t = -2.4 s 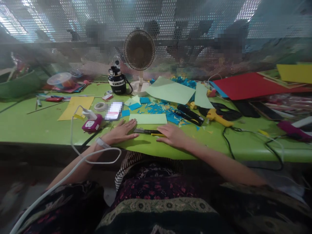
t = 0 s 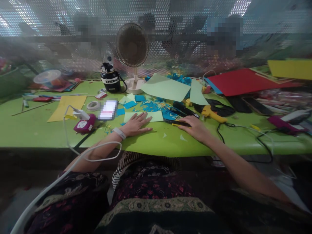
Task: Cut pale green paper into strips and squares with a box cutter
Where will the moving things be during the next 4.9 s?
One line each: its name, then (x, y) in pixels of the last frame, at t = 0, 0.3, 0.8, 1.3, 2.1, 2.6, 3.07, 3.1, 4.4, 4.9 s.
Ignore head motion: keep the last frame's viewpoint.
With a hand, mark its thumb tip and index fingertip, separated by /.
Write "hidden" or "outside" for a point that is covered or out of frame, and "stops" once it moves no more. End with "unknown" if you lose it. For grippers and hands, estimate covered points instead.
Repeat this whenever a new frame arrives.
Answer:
yellow and black box cutter: (179, 123) (183, 119) (179, 117) (174, 120) (170, 120) (170, 120) (170, 120) (170, 120) (170, 121) (173, 119)
right hand: (179, 126)/(177, 121) (185, 123)/(184, 120) (181, 121)/(180, 117) (177, 124)/(174, 119) (175, 125)/(172, 121) (176, 125)/(172, 120) (176, 125)/(172, 120) (176, 125)/(172, 121) (175, 126)/(172, 121) (177, 123)/(175, 119)

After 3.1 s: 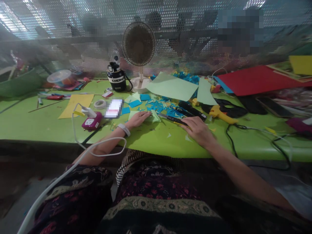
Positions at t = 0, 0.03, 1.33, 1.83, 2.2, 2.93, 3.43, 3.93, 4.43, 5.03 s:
yellow and black box cutter: (175, 120) (175, 120) (175, 121) (179, 119) (171, 120) (189, 122) (186, 119) (181, 120) (176, 119) (175, 119)
left hand: (151, 112)/(152, 117) (151, 112)/(152, 117) (149, 115)/(149, 119) (149, 115)/(150, 119) (149, 116)/(150, 120) (151, 121)/(154, 118) (151, 121)/(154, 118) (152, 122)/(154, 118) (154, 124)/(155, 119) (154, 124)/(154, 109)
right hand: (181, 126)/(178, 121) (181, 126)/(178, 121) (180, 126)/(177, 121) (183, 124)/(181, 119) (180, 127)/(177, 122) (192, 127)/(191, 122) (189, 123)/(187, 120) (184, 125)/(182, 121) (182, 125)/(178, 121) (182, 125)/(179, 120)

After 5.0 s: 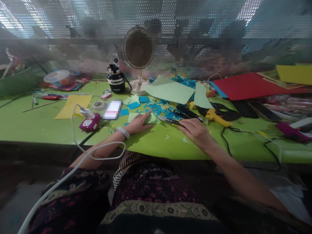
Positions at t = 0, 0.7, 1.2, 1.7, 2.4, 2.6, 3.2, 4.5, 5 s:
yellow and black box cutter: (173, 122) (175, 122) (173, 123) (173, 122) (175, 120) (164, 127) (171, 124) (182, 125) (178, 125)
left hand: (152, 126)/(153, 111) (152, 126)/(152, 109) (153, 125)/(153, 109) (152, 120)/(154, 113) (147, 119)/(149, 110) (148, 118)/(149, 111) (150, 119)/(151, 114) (150, 121)/(151, 119) (153, 127)/(155, 120)
right hand: (180, 128)/(176, 123) (180, 128)/(177, 123) (180, 128)/(176, 123) (179, 128)/(176, 124) (181, 128)/(178, 123) (175, 134)/(170, 129) (180, 131)/(174, 127) (183, 128)/(182, 124) (179, 128)/(176, 123)

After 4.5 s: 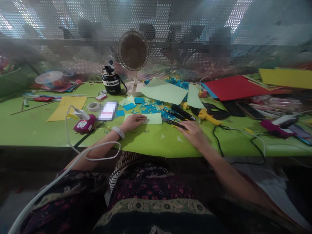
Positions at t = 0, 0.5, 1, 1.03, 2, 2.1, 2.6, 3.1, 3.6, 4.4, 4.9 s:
yellow and black box cutter: (176, 124) (173, 124) (174, 125) (174, 125) (168, 125) (168, 125) (169, 125) (165, 125) (160, 125) (155, 125) (151, 125)
left hand: (146, 122)/(147, 119) (149, 127)/(151, 120) (149, 129)/(152, 120) (149, 129)/(152, 120) (150, 128)/(152, 120) (152, 129)/(153, 119) (137, 123)/(143, 119) (138, 123)/(143, 120) (138, 123)/(143, 119) (133, 121)/(136, 119) (133, 121)/(136, 119)
right hand: (178, 127)/(176, 124) (174, 128)/(171, 123) (176, 127)/(172, 124) (176, 127)/(171, 124) (171, 128)/(167, 125) (171, 128)/(167, 124) (171, 127)/(167, 124) (169, 128)/(165, 125) (164, 128)/(160, 125) (160, 128)/(156, 125) (155, 128)/(152, 126)

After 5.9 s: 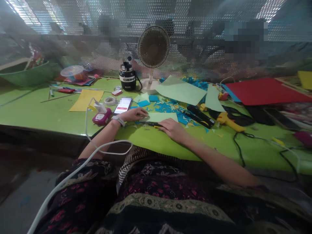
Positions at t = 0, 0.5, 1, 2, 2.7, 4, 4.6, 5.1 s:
yellow and black box cutter: (156, 125) (154, 129) (162, 130) stops
folded pale green paper strip: (159, 117) (159, 117) (157, 114) (218, 96) stops
large pale green paper sheet: (181, 90) (181, 90) (181, 90) (181, 90) (181, 90) (152, 118) (161, 109) (162, 110)
left hand: (144, 118)/(148, 118) (147, 121)/(149, 114) (148, 115)/(150, 106) (147, 110)/(142, 101) unknown
right hand: (159, 128)/(155, 125) (159, 128)/(156, 126) (158, 119)/(156, 112) (220, 99)/(220, 98) (210, 102)/(211, 96) (156, 135)/(152, 137) (170, 104)/(172, 106) (169, 103)/(174, 106)

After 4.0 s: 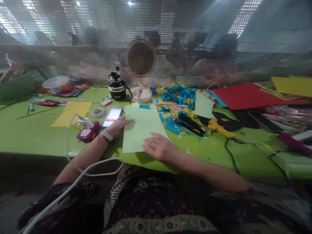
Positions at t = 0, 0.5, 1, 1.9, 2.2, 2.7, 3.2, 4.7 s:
yellow and black box cutter: (153, 143) (153, 143) (153, 143) (153, 143) (151, 143) (156, 120) hidden hidden
large pale green paper sheet: (143, 129) (152, 119) (153, 120) (142, 109) (136, 106) (130, 97) (148, 119) (152, 123)
left hand: (135, 120)/(135, 119) (138, 128)/(142, 119) (131, 111)/(138, 112) (127, 107)/(126, 107) (118, 101)/(116, 103) (117, 101)/(116, 102) (134, 112)/(131, 113) (138, 117)/(136, 118)
right hand: (148, 148)/(144, 149) (160, 115)/(162, 116) (159, 114)/(164, 115) (166, 130)/(164, 125) (159, 146)/(156, 136) (162, 125)/(164, 123) (167, 113)/(164, 114) (169, 115)/(173, 119)

